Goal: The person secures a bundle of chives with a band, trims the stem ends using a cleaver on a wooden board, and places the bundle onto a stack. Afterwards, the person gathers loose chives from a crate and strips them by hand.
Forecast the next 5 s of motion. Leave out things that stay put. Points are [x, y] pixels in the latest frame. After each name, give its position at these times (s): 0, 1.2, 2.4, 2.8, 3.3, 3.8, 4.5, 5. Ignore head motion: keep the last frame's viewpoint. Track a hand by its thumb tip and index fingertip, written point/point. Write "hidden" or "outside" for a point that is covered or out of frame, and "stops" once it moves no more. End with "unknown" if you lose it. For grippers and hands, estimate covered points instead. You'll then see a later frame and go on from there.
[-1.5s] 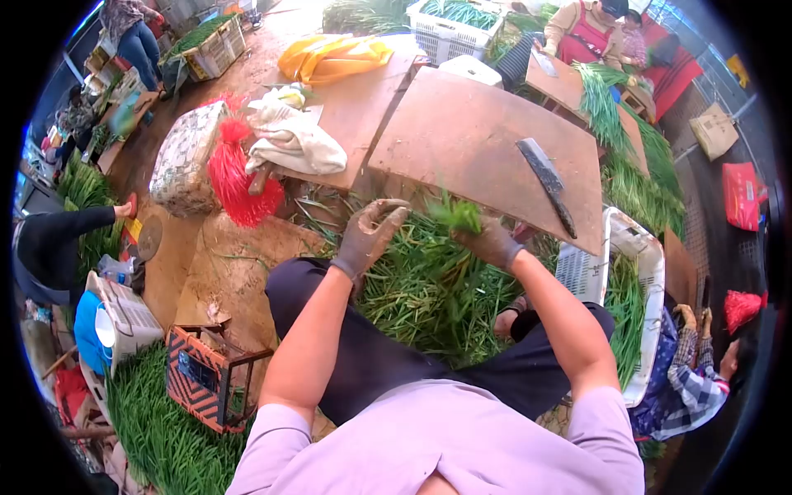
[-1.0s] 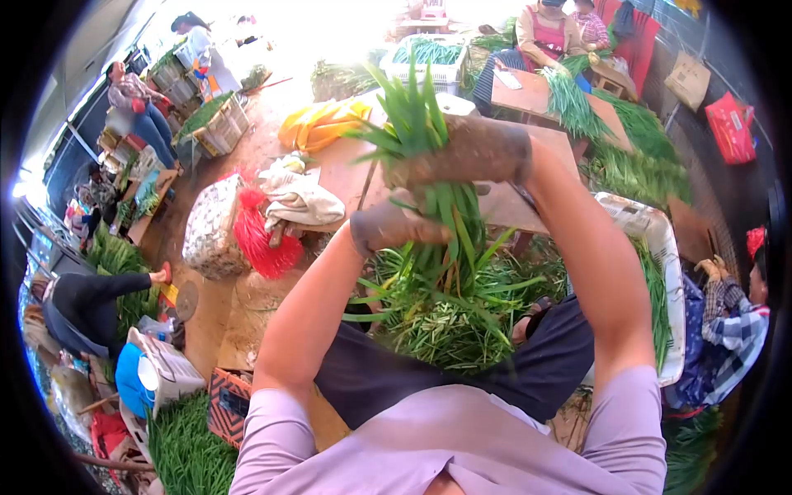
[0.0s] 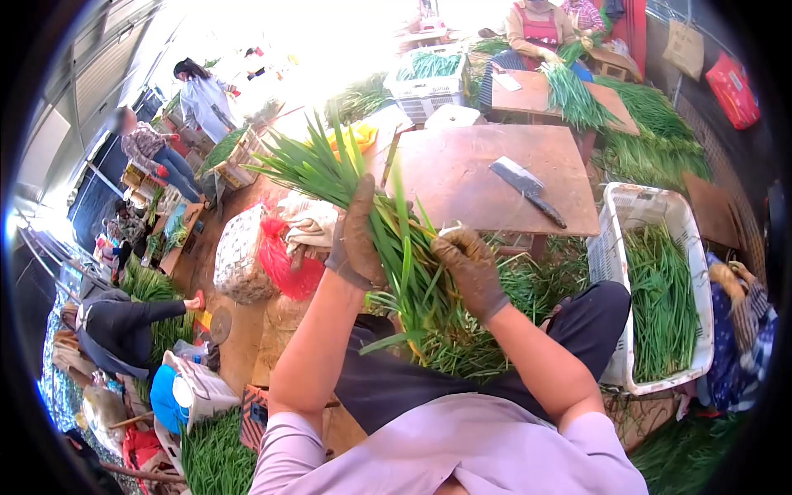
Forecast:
bunch of green chives: [377, 225] [346, 222] [281, 196] [267, 197] [289, 208] [299, 201] [281, 196] [283, 196]
left hand: [360, 180]/[383, 200] [284, 167]/[315, 166] [209, 142]/[240, 140] [176, 150]/[206, 136] [186, 148]/[213, 142] [203, 144]/[238, 137] [173, 145]/[203, 136] [181, 136]/[212, 138]
right hand: [431, 248]/[435, 248] [508, 222]/[499, 230] [429, 302]/[432, 296] [483, 343]/[482, 337] [395, 279]/[402, 253] [394, 236]/[390, 227] [468, 312]/[476, 290] [402, 267]/[398, 245]

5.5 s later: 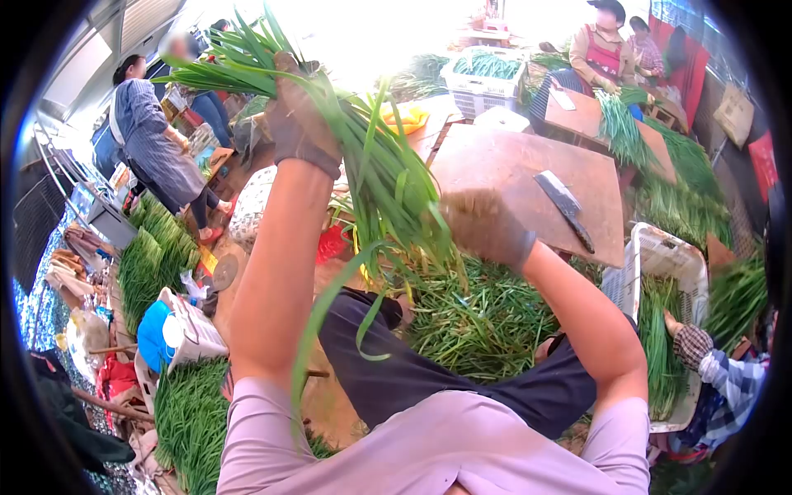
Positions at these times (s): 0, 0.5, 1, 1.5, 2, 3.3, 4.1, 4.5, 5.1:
bunch of green chives: [353, 142] [363, 150] [374, 159] [369, 173] [373, 171] [364, 183] [376, 184] [378, 179] [338, 159]
left hand: [280, 58]/[310, 71] [278, 77]/[306, 77] [305, 104]/[329, 108] [278, 104]/[307, 100] [275, 101]/[312, 94] [265, 112]/[315, 85] [283, 106]/[325, 97] [273, 106]/[308, 102] [239, 100]/[273, 91]
right hand: [433, 225]/[436, 228] [461, 295]/[460, 279] [402, 222]/[397, 210] [481, 297]/[486, 286] [473, 253]/[478, 242] [454, 333]/[458, 332] [421, 251]/[412, 264] [435, 284]/[428, 273] [495, 336]/[503, 327]

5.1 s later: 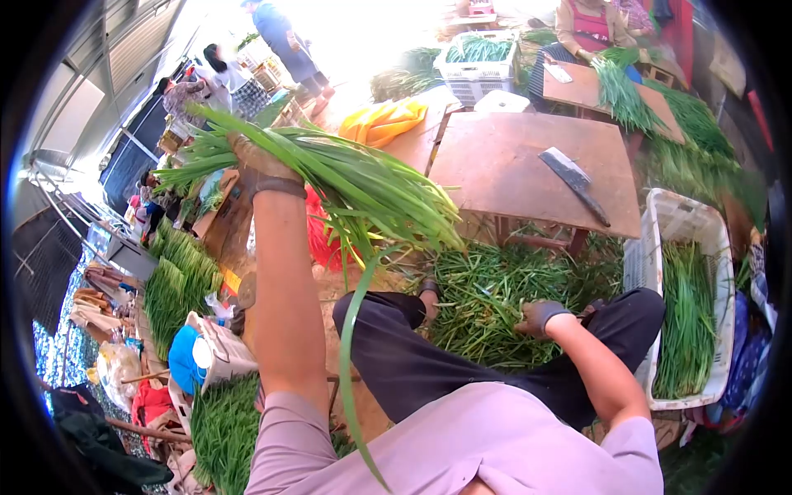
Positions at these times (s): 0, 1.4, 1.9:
bunch of green chives: [332, 167] [351, 151] [359, 145]
left hand: [226, 126]/[257, 112] [244, 102]/[285, 85] [274, 108]/[304, 94]
right hand: [517, 324]/[524, 314] [466, 347]/[468, 330] [400, 254]/[409, 242]

